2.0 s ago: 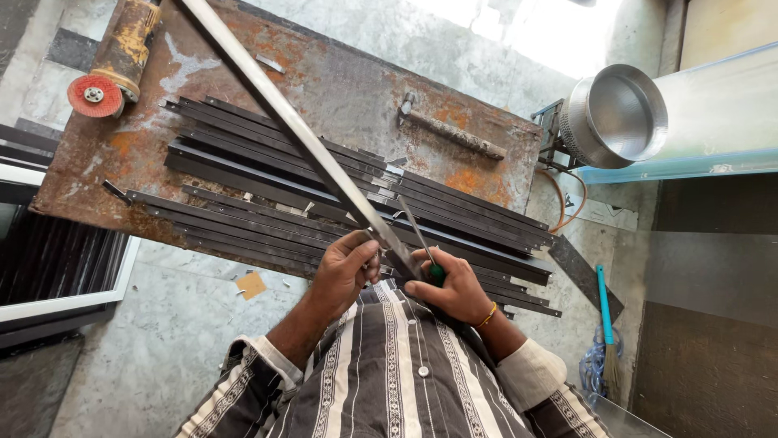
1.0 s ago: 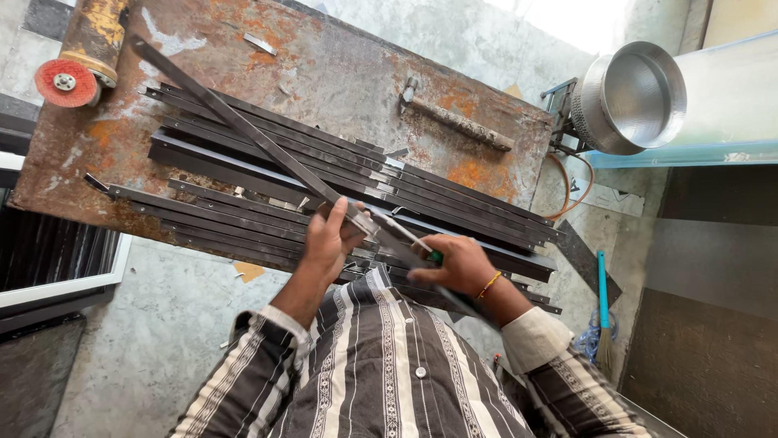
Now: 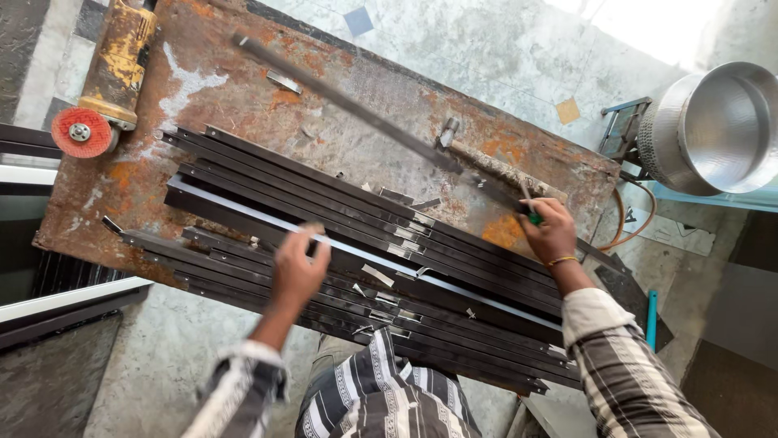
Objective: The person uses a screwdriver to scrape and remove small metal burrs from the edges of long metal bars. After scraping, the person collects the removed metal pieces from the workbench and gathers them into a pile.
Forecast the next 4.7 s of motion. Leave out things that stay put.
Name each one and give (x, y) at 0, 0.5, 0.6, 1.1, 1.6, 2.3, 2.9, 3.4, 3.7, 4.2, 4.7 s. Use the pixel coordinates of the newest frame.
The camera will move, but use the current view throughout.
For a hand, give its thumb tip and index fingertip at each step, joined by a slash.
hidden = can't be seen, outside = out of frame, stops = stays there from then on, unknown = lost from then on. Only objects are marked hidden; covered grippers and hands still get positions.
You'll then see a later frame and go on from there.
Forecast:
green-handled screwdriver: (529, 203) (524, 209) (521, 206) (503, 170) (487, 132) (301, 90) (203, 52) (157, 91) stops
wooden-handled hammer: (496, 167) (496, 167) (496, 167) (496, 167) (495, 154) (324, 146) (175, 60) (167, 149) stops
long dark notched metal bar: (466, 174) (469, 174) (464, 170) (442, 152) (430, 134) stops
long dark notched metal bar: (423, 220) (423, 220) (423, 220) (423, 220) (423, 220) hidden hidden hidden (409, 205) (423, 187) (439, 145)
small shiny metal piece: (283, 83) (294, 89) (300, 100) (335, 164) (350, 249) (291, 320) (264, 307) (241, 296) hidden hidden hidden
left hand: (323, 241)/(317, 229) (287, 80)/(283, 83) (284, 92)/(282, 98) (332, 164)/(328, 157) (353, 252)/(351, 244) (307, 317)/(306, 313) (272, 344)/(273, 350) (259, 286)/(256, 287) (315, 189)/(316, 174) (317, 151)/(321, 142) (319, 111)/(324, 98)
right hand: (519, 214)/(524, 203) (514, 224)/(521, 213) (511, 218)/(519, 207) (497, 182)/(504, 173) (490, 157)/(498, 144) (290, 135)/(294, 128) (171, 31)/(190, 30) (342, 113)/(340, 103) (457, 239)/(463, 219) (484, 223)/(486, 209) (516, 182)/(517, 159)

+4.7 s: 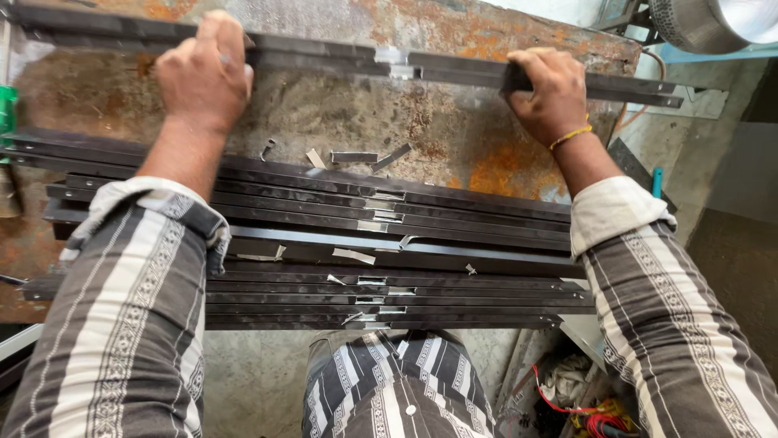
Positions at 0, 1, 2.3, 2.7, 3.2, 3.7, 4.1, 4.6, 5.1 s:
long dark notched metal bar: (405, 72) (423, 67) stops
long dark notched metal bar: (389, 195) (389, 166) (414, 78) stops
long dark notched metal bar: (379, 204) (379, 204) (400, 194) (404, 93) (409, 89) stops
long dark notched metal bar: (388, 215) (388, 215) (388, 215) (388, 215) (396, 211) (398, 195) (404, 94) (414, 101) (414, 101)
long dark notched metal bar: (372, 226) (372, 226) (372, 226) (372, 226) (372, 226) (372, 226) (372, 226) (378, 217) (397, 109)
small shiny metal piece: hidden (274, 149) (275, 175) (279, 74) (298, 196) (286, 180) (287, 82) (249, 202) (254, 87)
left hand: (230, 60)/(227, 39) (275, 153)/(265, 143) (278, 178)/(275, 161) (263, 74)/(258, 72) (316, 219)/(301, 188) (290, 190)/(281, 169) (284, 83)/(269, 79) (260, 216)/(258, 188) (246, 82)/(235, 81)
right hand: (517, 93)/(515, 62) (461, 188)/(463, 168) (477, 214)/(478, 190) (491, 116)/(501, 84) (446, 234)/(451, 206) (465, 209)/(466, 191) (478, 111)/(487, 105) (468, 236)/(472, 216) (505, 129)/(515, 123)

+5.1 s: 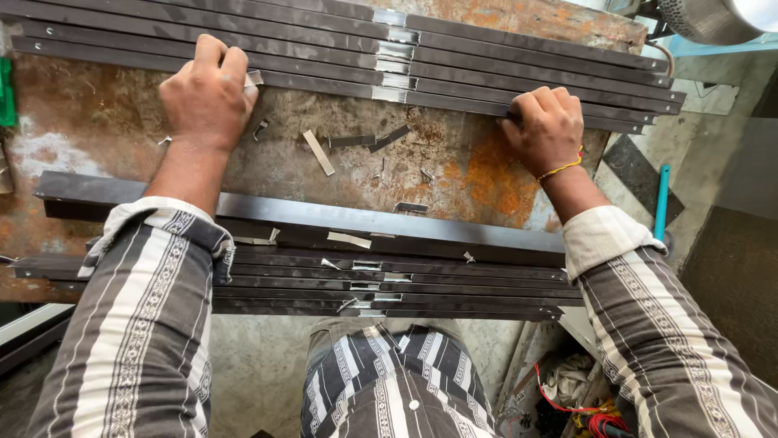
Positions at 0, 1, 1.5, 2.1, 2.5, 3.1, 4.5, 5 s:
long dark notched metal bar: (377, 225) (404, 129) (395, 108) (405, 106) stops
long dark notched metal bar: (377, 242) (377, 242) (377, 242) (377, 242) (377, 242) (377, 242) (404, 154) (395, 98)
small shiny metal piece: (253, 79) (283, 134) (252, 106) hidden hidden hidden (257, 145) (283, 183)
bunch of small metal scraps: (349, 142) (349, 142) (349, 142) (340, 140) (352, 166) (362, 194) (344, 202) (344, 202)
left hand: (246, 75)/(234, 73) (267, 112)/(268, 107) (232, 91)/(233, 104) (225, 139)/(207, 119) (306, 166)/(294, 131) (301, 179)/(299, 149) (243, 131)/(237, 142) (294, 188)/(273, 179)
right hand: (505, 121)/(514, 114) (509, 149)/(505, 131) (502, 133)/(509, 82) (355, 177)/(359, 133) (420, 186)/(425, 168) (407, 176)/(405, 157) (491, 172)/(497, 162) (452, 230)/(457, 216)

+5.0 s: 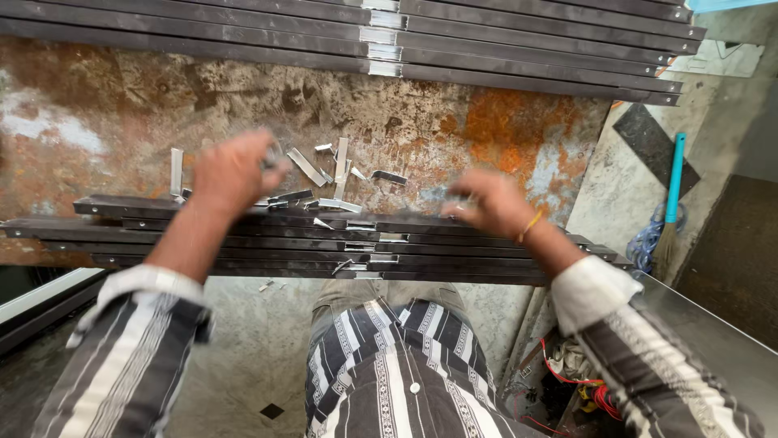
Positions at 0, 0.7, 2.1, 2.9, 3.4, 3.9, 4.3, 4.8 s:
long dark notched metal bar: (360, 225) (359, 231) (384, 92) stops
long dark notched metal bar: (393, 237) (393, 237) (393, 237) (398, 237) (405, 148) (402, 114) stops
long dark notched metal bar: (359, 246) (359, 246) (359, 246) (359, 246) (359, 246) (356, 239) (364, 234) (380, 158)
small shiny metal piece: (272, 158) (277, 217) (295, 85) (315, 211) (307, 118) (300, 178) (296, 223) (288, 136)
left hand: (284, 164)/(262, 154) (292, 228)/(276, 212) (287, 72)/(272, 78) (327, 220)/(310, 207) (304, 116)/(293, 113) (317, 213)/(304, 198) (295, 234)/(292, 206) (292, 146)/(278, 132)
right hand: (445, 206)/(451, 193) (417, 240)/(422, 216) (458, 101)/(461, 94) (412, 229)/(416, 219) (445, 148)/(452, 133) (427, 246)/(428, 222) (451, 247)/(445, 216) (472, 167)/(473, 150)

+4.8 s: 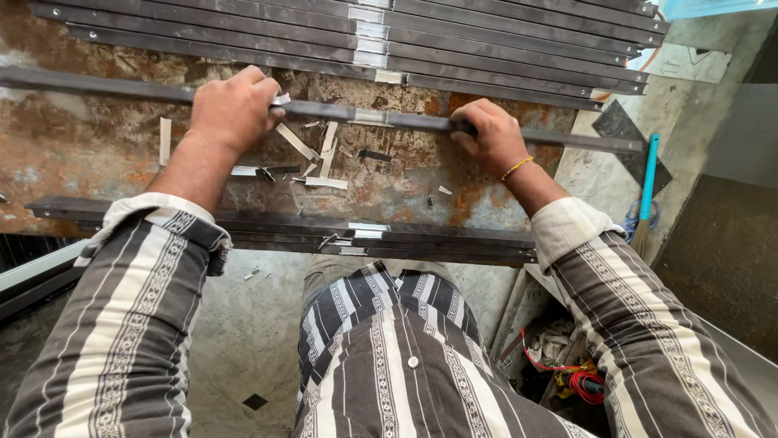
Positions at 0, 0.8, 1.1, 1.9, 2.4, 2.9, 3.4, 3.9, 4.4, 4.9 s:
long dark notched metal bar: (371, 117) (376, 92) stops
long dark notched metal bar: (368, 231) (368, 231) (370, 222) (380, 176) (362, 101) (367, 112) stops
pair of dark notched metal bars: (346, 247) (346, 247) (346, 247) (346, 247) (346, 247) (343, 231) (349, 202) (358, 126) (352, 123) (370, 148)
small shiny metal piece: (281, 101) (306, 152) (300, 208) (302, 170) (290, 88) (284, 225) (282, 202) (290, 133) hidden hidden
bunch of small metal scraps: (319, 156) (319, 156) (319, 156) (319, 156) (319, 156) (319, 156) (319, 156) (319, 156) (319, 157) (346, 177)
left hand: (285, 112)/(272, 97) (304, 160)/(293, 146) (311, 225)/(301, 202) (296, 173)/(294, 162) (290, 101)/(274, 86) (282, 245)/(280, 210) (272, 205)/(273, 190) (282, 125)/(270, 128) (344, 174)/(342, 170) (350, 173)/(350, 157)
right hand: (455, 137)/(456, 120) (432, 200)/(444, 188) (415, 235)/(418, 218) (434, 189)/(434, 175) (456, 122)/(463, 113) (433, 244)/(440, 218) (465, 221)/(461, 194) (471, 151)/(471, 122) (466, 149)/(469, 122) (461, 150)/(466, 123)

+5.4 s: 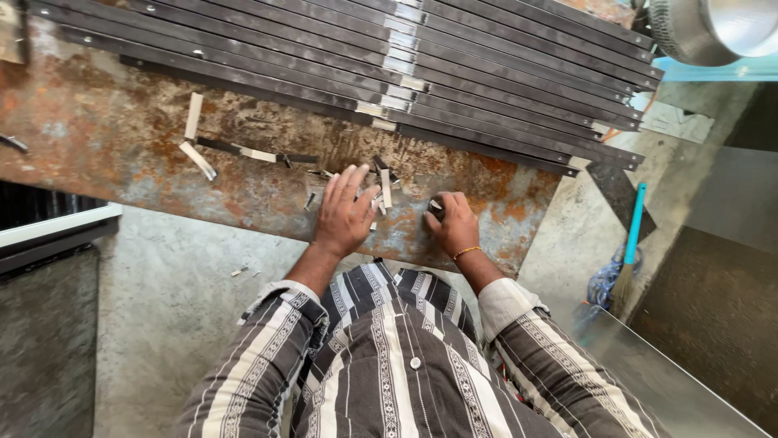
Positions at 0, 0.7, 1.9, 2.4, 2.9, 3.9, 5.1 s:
bunch of small metal scraps: (378, 191) (348, 197) (399, 222) (393, 224) (390, 218) (378, 212) (304, 238)
left hand: (369, 202)/(370, 185) (290, 172)/(279, 152) (297, 222)/(308, 219) (351, 206)/(359, 202) (362, 228)/(367, 230) (350, 190)/(361, 200) (275, 181)/(312, 200)
right hand: (425, 215)/(435, 199) (372, 201)/(376, 183) (406, 216)/(429, 194) (409, 216)/(420, 187) (391, 247)/(413, 205) (376, 220)/(381, 192) (369, 240)/(393, 207)

